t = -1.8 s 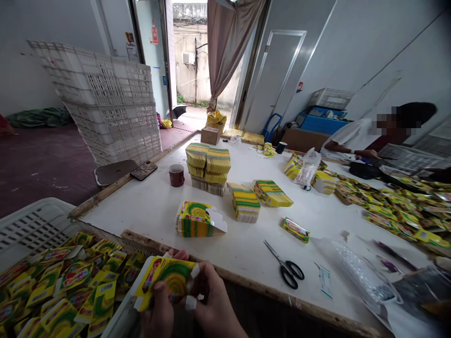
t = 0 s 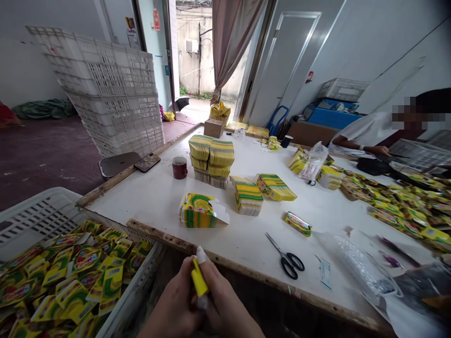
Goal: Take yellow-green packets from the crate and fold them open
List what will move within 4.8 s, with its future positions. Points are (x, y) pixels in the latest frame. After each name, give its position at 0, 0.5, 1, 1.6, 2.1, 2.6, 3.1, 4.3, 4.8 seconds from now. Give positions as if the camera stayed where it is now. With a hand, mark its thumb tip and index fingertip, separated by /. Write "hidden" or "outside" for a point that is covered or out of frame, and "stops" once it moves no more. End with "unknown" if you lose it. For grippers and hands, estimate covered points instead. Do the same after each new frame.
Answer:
yellow-green cardboard packet: (199, 280) (195, 277) (155, 248) hidden hidden hidden hidden hidden hidden
yellow-green cardboard packet: (201, 204) (201, 204) (201, 204) (198, 208) (167, 270) (180, 261) (188, 270) (193, 274) (192, 278)
left hand: (199, 298)/(203, 263) (198, 290)/(197, 262) (156, 256)/(153, 244) (161, 249)/(171, 242) (178, 267)/(179, 260) (169, 266)/(175, 254) (191, 296)/(183, 246) (193, 287)/(195, 260) (192, 293)/(193, 260)
right hand: (197, 292)/(194, 254) (204, 289)/(196, 277) (208, 243)/(213, 221) (212, 226)/(214, 211) (186, 291)/(195, 266) (180, 285)/(187, 266) (196, 286)/(188, 287) (203, 284)/(195, 274) (201, 289)/(198, 286)

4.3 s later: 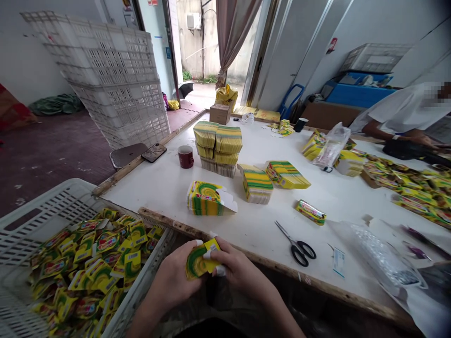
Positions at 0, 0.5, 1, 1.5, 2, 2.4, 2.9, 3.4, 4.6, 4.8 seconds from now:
yellow-green cardboard packet: (209, 192) (209, 192) (209, 192) (207, 192) (174, 236) (183, 254) (179, 253) (196, 261) (199, 269) (201, 255)
left hand: (203, 270)/(204, 246) (203, 276)/(202, 246) (202, 267)/(200, 239) (144, 239)/(158, 236) (162, 239)/(175, 222) (186, 250)/(182, 232) (161, 241)/(178, 235) (183, 267)/(180, 228) (208, 267)/(198, 243) (201, 263)/(196, 241)
right hand: (213, 268)/(204, 259) (210, 274)/(207, 270) (207, 269)/(206, 242) (222, 202)/(218, 189) (197, 249)/(196, 228) (191, 272)/(202, 252) (184, 296)/(192, 254) (208, 265)/(200, 268) (203, 273)/(195, 241) (207, 265)/(203, 236)

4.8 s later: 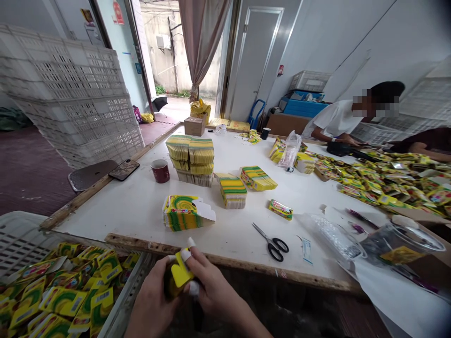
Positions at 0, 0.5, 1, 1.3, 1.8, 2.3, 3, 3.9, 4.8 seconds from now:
yellow-green cardboard packet: (179, 274) (181, 281) (82, 275) hidden hidden hidden hidden hidden hidden
yellow-green cardboard packet: (184, 205) (184, 205) (184, 205) (182, 203) (147, 262) (139, 283) (173, 281) (189, 280) (159, 260)
left hand: (180, 283)/(174, 260) (185, 291)/(180, 261) (75, 282)/(103, 263) (131, 265)/(142, 256) (150, 262)/(160, 249) (138, 277)/(157, 267) unknown
right hand: (185, 284)/(179, 253) (188, 297)/(183, 285) (193, 222)/(194, 206) (198, 217)/(192, 201) (181, 267)/(175, 242) (162, 320)/(170, 275) (192, 273)/(178, 279) (188, 275)/(177, 252) (184, 259)/(186, 229)

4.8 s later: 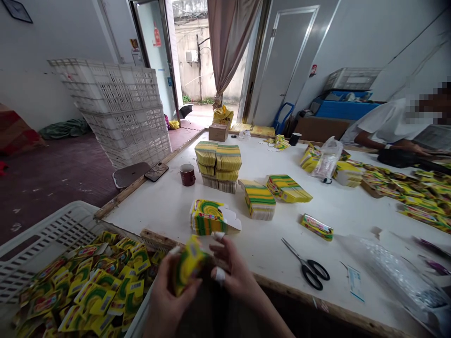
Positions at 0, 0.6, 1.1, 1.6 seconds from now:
yellow-green cardboard packet: (211, 209) (209, 210) (192, 237) (174, 281)
left hand: (189, 276)/(178, 252) (179, 262)/(182, 254) (177, 264)/(186, 254) (154, 281)/(178, 276)
right hand: (212, 266)/(214, 236) (225, 224)/(221, 206) (210, 256)/(208, 230) (193, 326)/(193, 261)

